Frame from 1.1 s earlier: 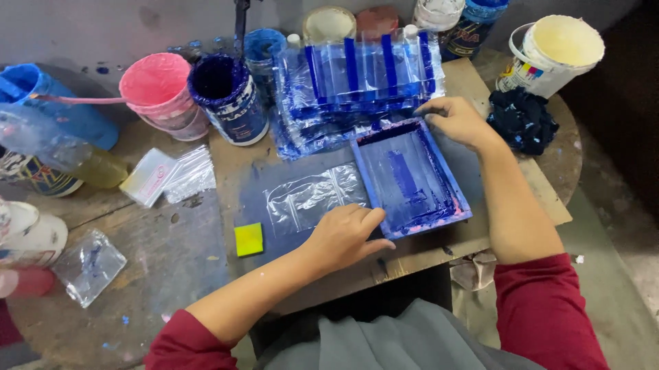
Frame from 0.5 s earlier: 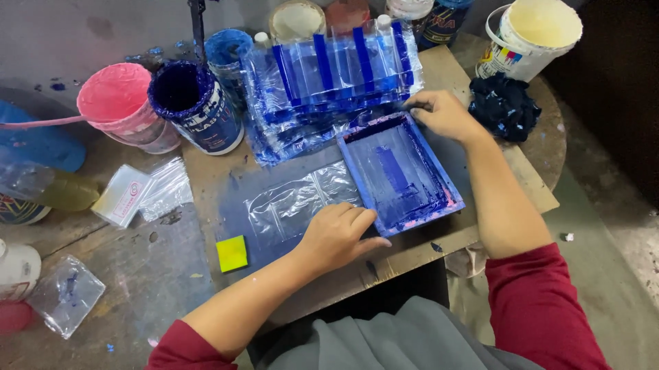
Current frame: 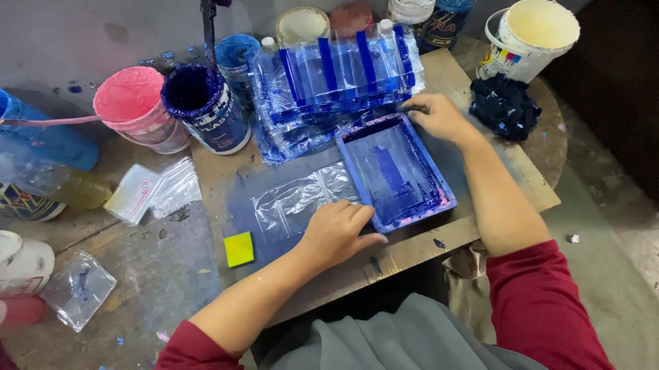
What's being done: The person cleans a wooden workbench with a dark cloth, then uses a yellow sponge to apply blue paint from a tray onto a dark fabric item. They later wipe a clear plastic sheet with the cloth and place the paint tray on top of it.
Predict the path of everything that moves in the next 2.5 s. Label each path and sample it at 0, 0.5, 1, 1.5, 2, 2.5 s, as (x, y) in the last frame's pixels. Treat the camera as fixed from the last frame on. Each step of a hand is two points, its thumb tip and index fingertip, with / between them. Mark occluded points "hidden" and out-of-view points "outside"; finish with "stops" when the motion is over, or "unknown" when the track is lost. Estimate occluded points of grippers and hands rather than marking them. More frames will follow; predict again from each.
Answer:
left hand: (382, 238)/(367, 217) (348, 207)/(344, 186) (343, 210)/(343, 181) (346, 216)/(341, 184) (340, 202)/(345, 182) (359, 231)/(351, 210)
right hand: (410, 113)/(399, 106) (407, 114)/(399, 103) (404, 121)/(400, 109) (402, 119)/(398, 108) (411, 116)/(408, 105) (396, 117)/(395, 107)

